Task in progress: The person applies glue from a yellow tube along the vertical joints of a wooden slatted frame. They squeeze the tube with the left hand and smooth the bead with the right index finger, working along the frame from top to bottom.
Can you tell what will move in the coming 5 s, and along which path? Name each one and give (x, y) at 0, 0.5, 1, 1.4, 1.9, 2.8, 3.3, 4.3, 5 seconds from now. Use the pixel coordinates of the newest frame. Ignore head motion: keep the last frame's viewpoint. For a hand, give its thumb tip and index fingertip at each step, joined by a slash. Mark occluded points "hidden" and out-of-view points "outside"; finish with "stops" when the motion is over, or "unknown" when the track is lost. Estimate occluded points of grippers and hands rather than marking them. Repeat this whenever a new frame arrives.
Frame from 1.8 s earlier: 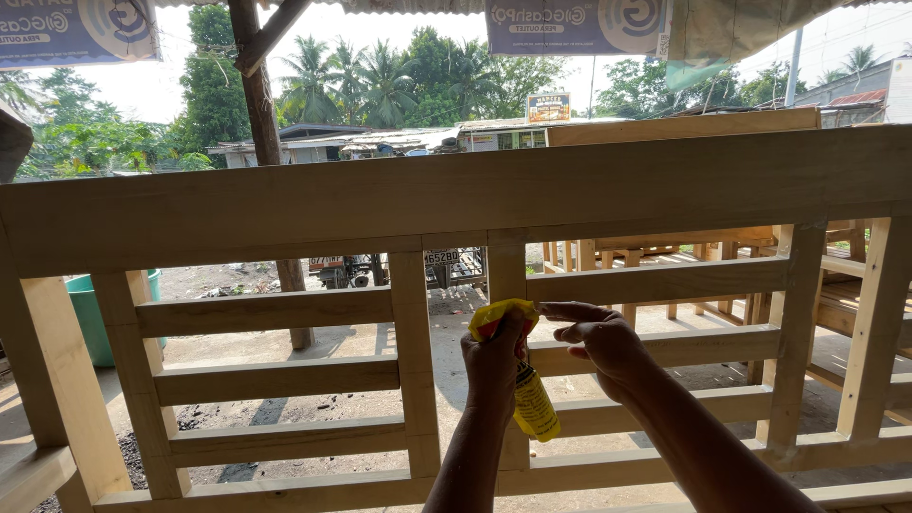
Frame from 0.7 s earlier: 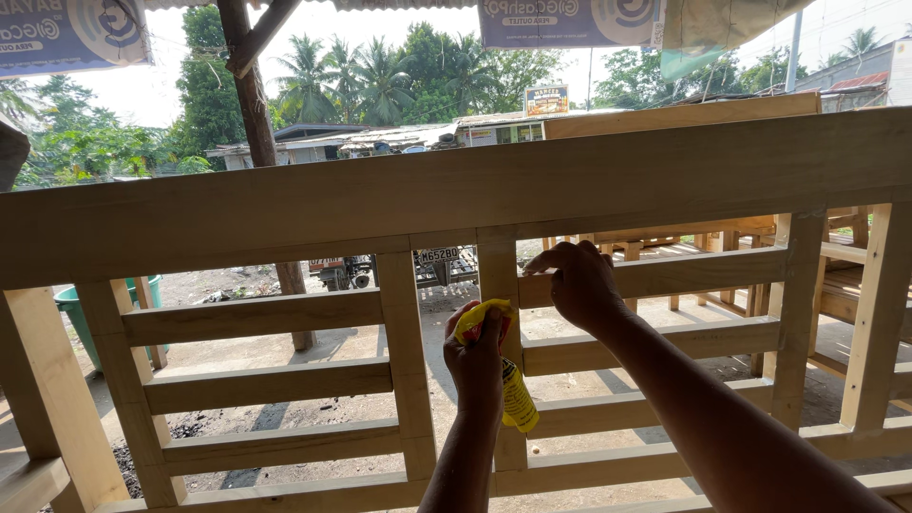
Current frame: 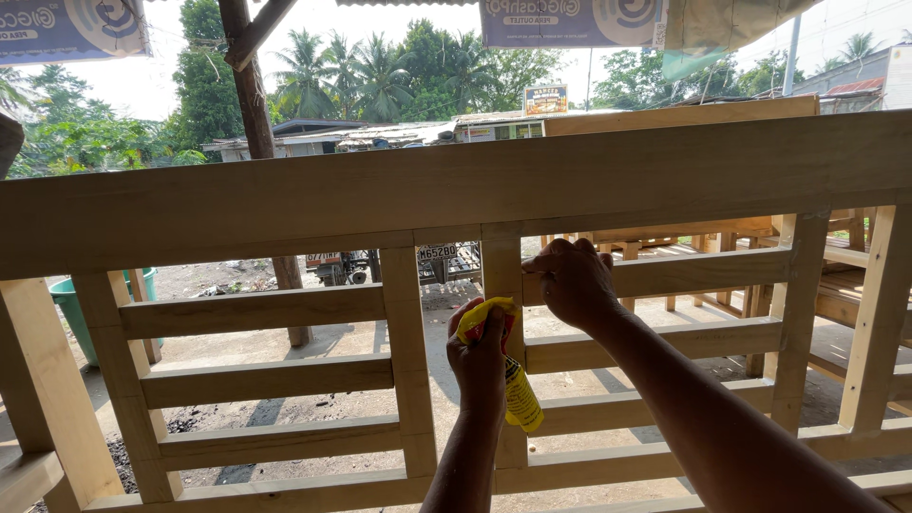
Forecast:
right hand: (542, 270)/(522, 267) (559, 288)/(529, 272) (559, 302)/(525, 272) (546, 306)/(532, 268) (570, 296)/(520, 266) (576, 319)/(524, 295) (581, 316)/(526, 288) (568, 314)/(530, 271) (579, 308)/(521, 278)

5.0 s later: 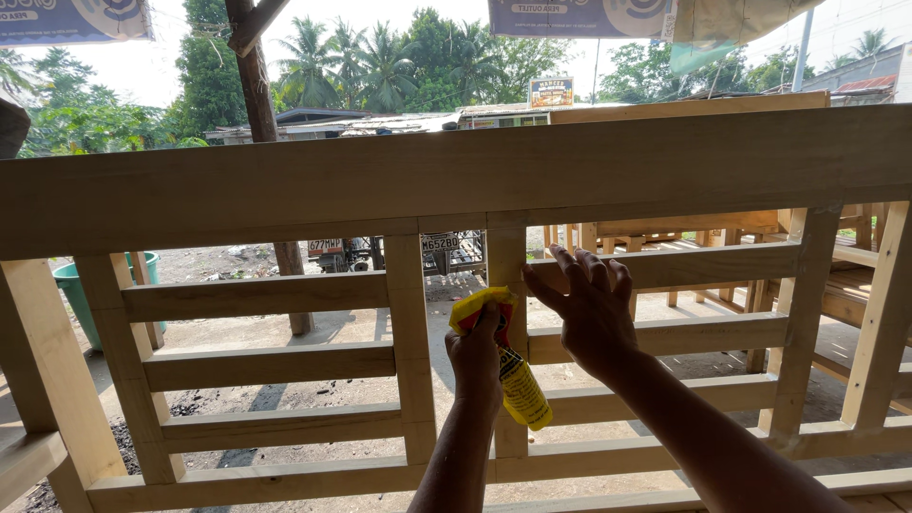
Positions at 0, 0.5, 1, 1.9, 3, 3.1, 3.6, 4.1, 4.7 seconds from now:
left hand: (492, 303)/(493, 304) (491, 303)/(492, 305) (490, 303)/(493, 304) (490, 304)/(491, 305) (483, 306)/(483, 303) (485, 307)/(485, 304) (477, 311)/(475, 306) stops
right hand: (583, 300)/(524, 269) (584, 308)/(531, 282) (586, 317)/(522, 292) (586, 320)/(530, 286) (568, 336)/(535, 279) (565, 333)/(528, 280) (578, 339)/(511, 298) (547, 329)/(513, 279) (535, 334)/(518, 287)

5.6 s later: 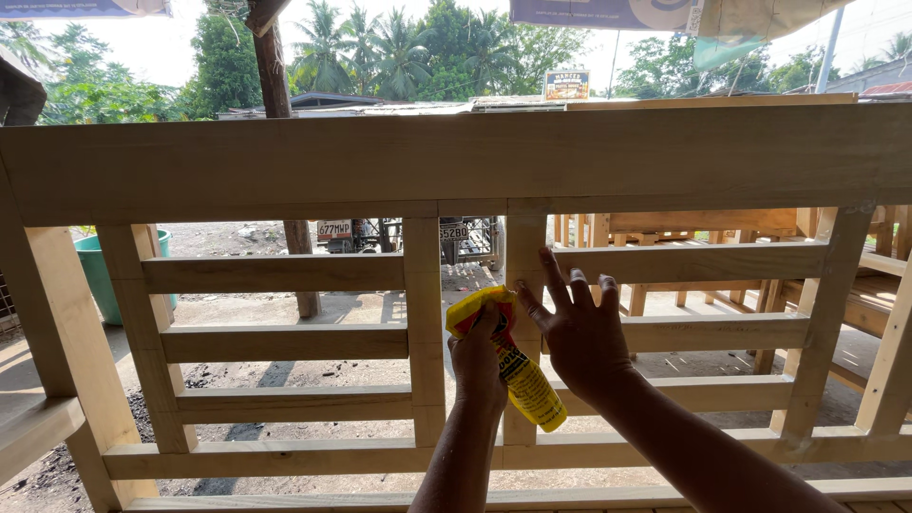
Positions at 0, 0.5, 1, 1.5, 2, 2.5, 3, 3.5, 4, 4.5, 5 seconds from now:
yellow glue tube: (509, 358) (515, 369) (530, 373) (529, 366) (518, 370) stops
left hand: (489, 302)/(489, 299) (503, 309)/(505, 315) (526, 311)/(528, 318) (526, 307)/(522, 312) (509, 313)/(503, 310) (510, 313)/(506, 310) (505, 313)/(502, 315) stops
right hand: (554, 326)/(522, 286) (580, 316)/(562, 289) (564, 328)/(548, 317) (568, 339)/(548, 317) (579, 323)/(543, 320) (569, 321)/(540, 316) (580, 321)/(559, 316) (547, 324)/(538, 300) (574, 339)/(568, 267) (579, 331)/(566, 259) (576, 311)/(553, 253)

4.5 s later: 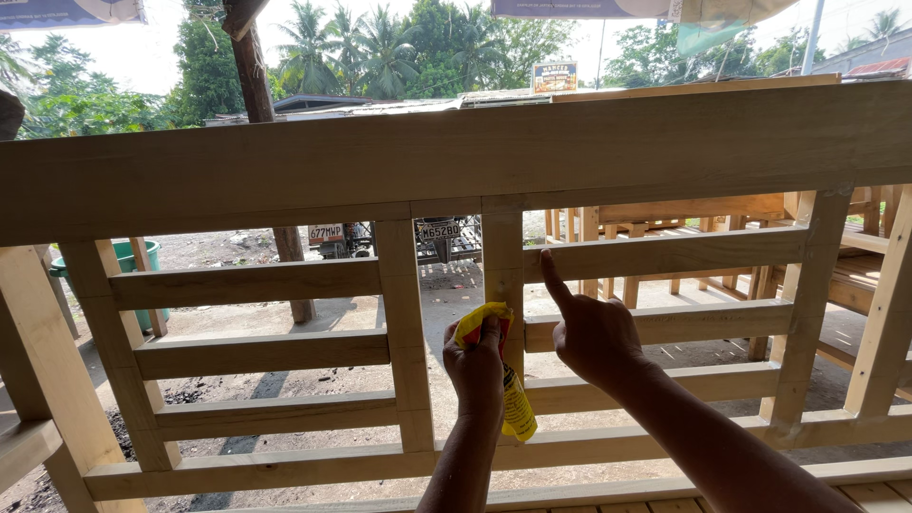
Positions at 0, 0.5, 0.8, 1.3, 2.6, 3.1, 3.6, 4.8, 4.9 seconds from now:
left hand: (491, 315)/(486, 316) (492, 313)/(484, 314) (490, 313)/(486, 315) (506, 307)/(510, 308) (519, 320)/(520, 333) (518, 325)/(519, 340) (515, 324)/(514, 333) (498, 324)/(499, 326) (497, 325)/(500, 325)
right hand: (567, 326)/(550, 254) (563, 307)/(536, 248) (565, 323)/(526, 273) (521, 430)/(505, 375) (563, 334)/(551, 313) (559, 333)/(547, 321) (558, 333)/(545, 322) (559, 310)/(525, 308) (558, 310)/(526, 310)

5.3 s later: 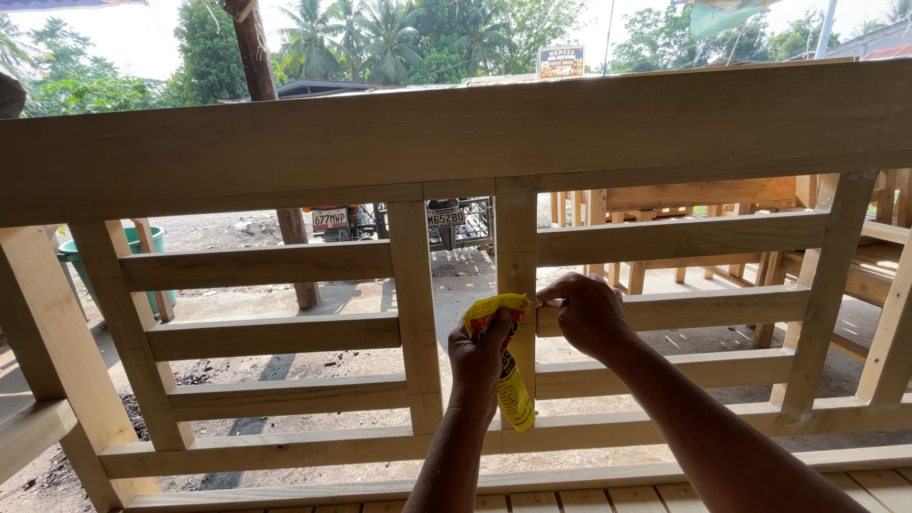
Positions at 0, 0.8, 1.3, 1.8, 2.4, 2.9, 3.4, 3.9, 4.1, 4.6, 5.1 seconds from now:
right hand: (568, 298)/(532, 297) (578, 330)/(540, 304) (575, 333)/(531, 314) (576, 339)/(528, 332) (582, 354)/(526, 329) (567, 354)/(542, 312) (588, 334)/(533, 304) (585, 344)/(534, 326) (584, 343)/(538, 328) (585, 363)/(536, 323) (583, 376)/(534, 329)

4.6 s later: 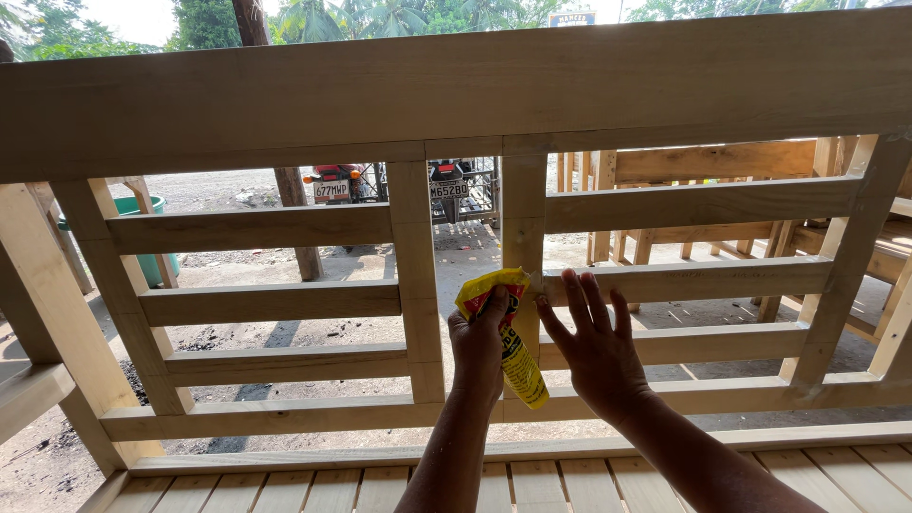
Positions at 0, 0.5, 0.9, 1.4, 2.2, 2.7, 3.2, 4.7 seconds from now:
right hand: (589, 336)/(541, 295) (587, 349)/(539, 301) (579, 342)/(539, 302) (571, 309)/(553, 280) (577, 323)/(560, 286) (574, 354)/(551, 290) (572, 362)/(546, 298) (569, 315)/(539, 268)

